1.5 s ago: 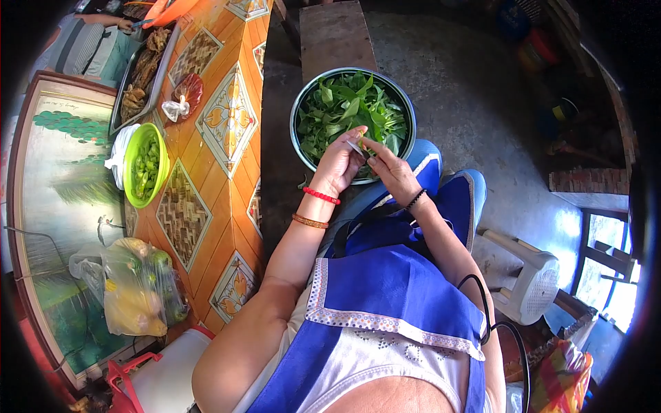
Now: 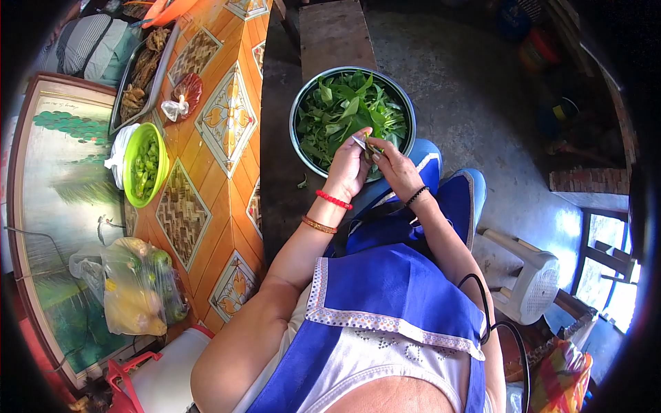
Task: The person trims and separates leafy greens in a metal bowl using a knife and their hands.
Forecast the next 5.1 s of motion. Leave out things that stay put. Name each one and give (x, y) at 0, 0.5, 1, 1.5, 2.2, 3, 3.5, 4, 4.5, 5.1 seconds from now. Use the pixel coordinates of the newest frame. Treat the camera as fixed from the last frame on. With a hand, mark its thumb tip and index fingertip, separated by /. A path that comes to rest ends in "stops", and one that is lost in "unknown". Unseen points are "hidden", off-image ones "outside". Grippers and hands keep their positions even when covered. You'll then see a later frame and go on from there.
small kitchen knife: (364, 146) (365, 145) (364, 143) (379, 137) (399, 145) (394, 145) (395, 145) (399, 144) stops
pile of leafy greens: (349, 112) (349, 112) (349, 112) (349, 112) (362, 127) (358, 120) (358, 120) (354, 123) (354, 125) (347, 145)
left hand: (362, 136)/(369, 129) (365, 141)/(374, 132) (374, 146)/(381, 142) (370, 158)/(375, 151) (346, 98)/(342, 96) (350, 173)/(339, 167) (350, 172)/(338, 169) (353, 172)/(347, 168) (346, 165)/(351, 155) (341, 109)/(355, 99)
right hand: (377, 158)/(372, 139) (379, 157)/(374, 140) (382, 156)/(378, 136) (389, 150)/(388, 136) (393, 157)/(402, 144) (395, 158)/(400, 148) (395, 158)/(400, 147) stops

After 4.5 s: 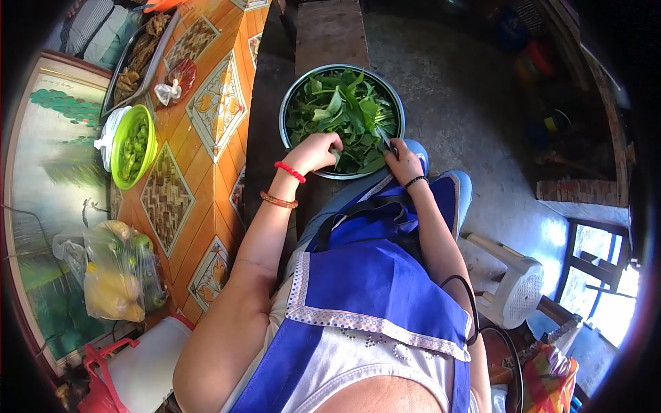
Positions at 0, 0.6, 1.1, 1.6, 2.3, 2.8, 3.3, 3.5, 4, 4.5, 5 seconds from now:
small kitchen knife: (387, 141) (388, 144) (388, 143) (387, 142) (385, 143) (385, 141) (370, 138) (376, 138) (381, 141) (368, 138) (354, 135)
pile of leafy greens: (342, 117) (333, 130) (337, 123) (340, 123) (339, 94) stops
leafy green sprig: hidden hidden hidden hidden (333, 108) (332, 132) (359, 135) (370, 138) (375, 138) (330, 96) (345, 137)
left hand: (332, 158)/(338, 149) (331, 102)/(345, 93) (323, 81)/(314, 74) (318, 110)/(314, 111) (312, 94)/(306, 94) (321, 92)/(316, 89) (363, 134)/(360, 128) (363, 140)/(365, 131) (366, 145)/(374, 133) (325, 105)/(325, 94) (349, 137)/(352, 121)
right hand: (386, 153)/(391, 141) (386, 153)/(391, 142) (386, 153)/(391, 142) (386, 153)/(390, 142) (383, 155)/(389, 144) (382, 154)/(391, 143) (365, 150)/(373, 144) (369, 148)/(375, 144) (376, 149)/(377, 147) (374, 137)/(375, 135) (367, 146)/(365, 139)

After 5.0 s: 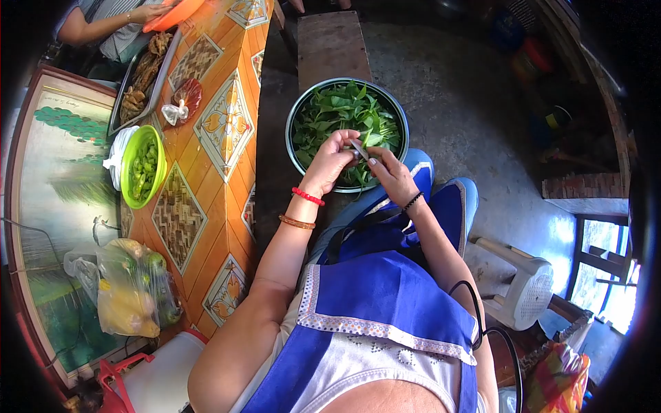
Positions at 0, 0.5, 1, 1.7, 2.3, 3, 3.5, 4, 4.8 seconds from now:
small kitchen knife: (360, 150) (358, 157) (354, 165) (354, 165) (383, 153) (388, 154) stops
pile of leafy greens: (346, 118) (346, 118) (346, 118) (346, 118) (346, 118) (346, 118) (346, 118) (356, 133) (353, 137)
leafy green sprig: (351, 152) (362, 163) (360, 170) (358, 171) (324, 130) hidden hidden hidden hidden
left hand: (355, 152)/(358, 136) (358, 166)/(363, 146) (354, 170)/(369, 150) (354, 172)/(365, 150) (327, 115)/(326, 108) (326, 127)/(322, 122) (360, 151)/(353, 119) (346, 140)/(349, 128) (331, 106)/(322, 83)
right hand: (373, 160)/(371, 153) (369, 166)/(366, 162) (365, 173)/(362, 167) (364, 173)/(359, 166) (380, 165)/(388, 158) (386, 166)/(391, 157) (387, 165)/(392, 156) stops

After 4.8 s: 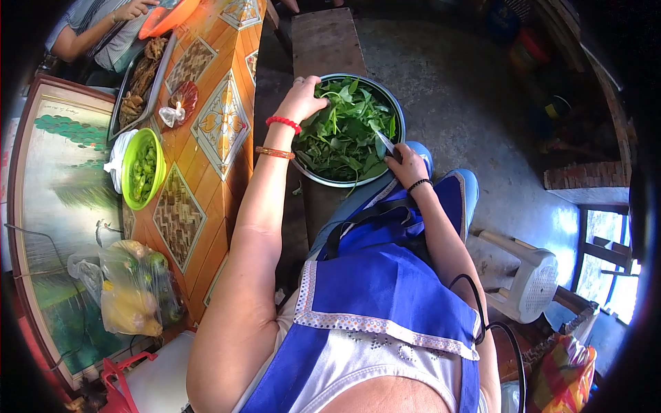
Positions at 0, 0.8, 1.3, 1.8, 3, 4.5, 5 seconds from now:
small kitchen knife: (388, 145) (388, 146) (388, 146) (388, 146) (388, 146) (373, 152) (377, 146)
leafy green sprig: hidden hidden hidden hidden (364, 154) (368, 158) (343, 131)
left hand: (326, 101)/(316, 80) (320, 104)/(319, 89) (327, 132)/(321, 129) (325, 130)/(321, 130) (361, 163)/(358, 160) (365, 161)/(367, 151) (333, 145)/(334, 136)
right hand: (386, 160)/(394, 151) (386, 159)/(393, 151) (387, 159)/(394, 149) (385, 159)/(393, 150) (387, 157)/(393, 150) (375, 164)/(380, 159) (375, 156)/(382, 149)

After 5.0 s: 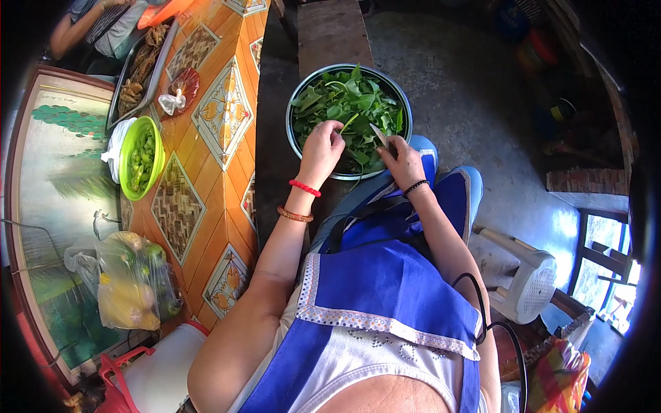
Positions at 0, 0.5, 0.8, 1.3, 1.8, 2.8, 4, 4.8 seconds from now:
small kitchen knife: (383, 139) (398, 136) stops
left hand: (338, 136)/(339, 127) (368, 158)/(372, 153) (370, 159)/(374, 142) (375, 146)/(374, 139) (369, 144)/(373, 135) (333, 92)/(336, 80) (364, 125)/(368, 116) (340, 96)/(344, 92)
right hand: (381, 149)/(388, 142) (398, 149)/(404, 142) stops

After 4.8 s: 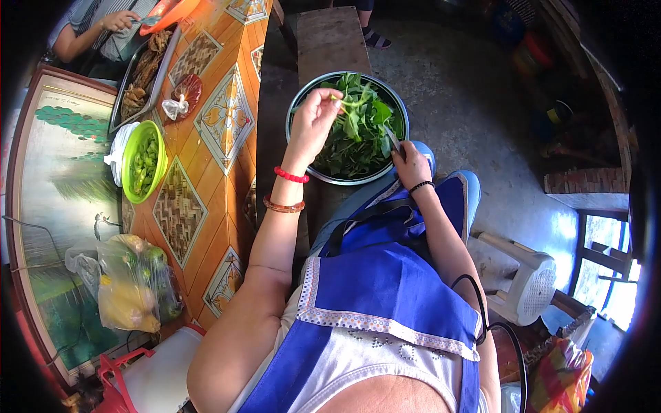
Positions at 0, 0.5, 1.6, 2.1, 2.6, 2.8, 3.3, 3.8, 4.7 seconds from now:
small kitchen knife: (395, 141) (379, 145) (378, 147) (374, 152) (381, 143) stops
leafy green sprig: (353, 112) (371, 152) (372, 154) (372, 156) (370, 150) (375, 156) hidden hidden hidden
left hand: (339, 102)/(343, 98) (370, 148)/(371, 142) (369, 153)/(371, 143) (367, 155)/(370, 143) (365, 152)/(366, 145) (374, 160)/(372, 153) (341, 140)/(343, 133) (333, 122)/(335, 116) (367, 140)/(368, 135)
right hand: (394, 155)/(400, 148) (378, 156)/(384, 145) (379, 159)/(384, 148) (378, 164)/(382, 157) (379, 156)/(385, 149) (379, 158)/(384, 150) (380, 157)/(383, 149) (379, 157)/(383, 150) (376, 152)/(382, 144)

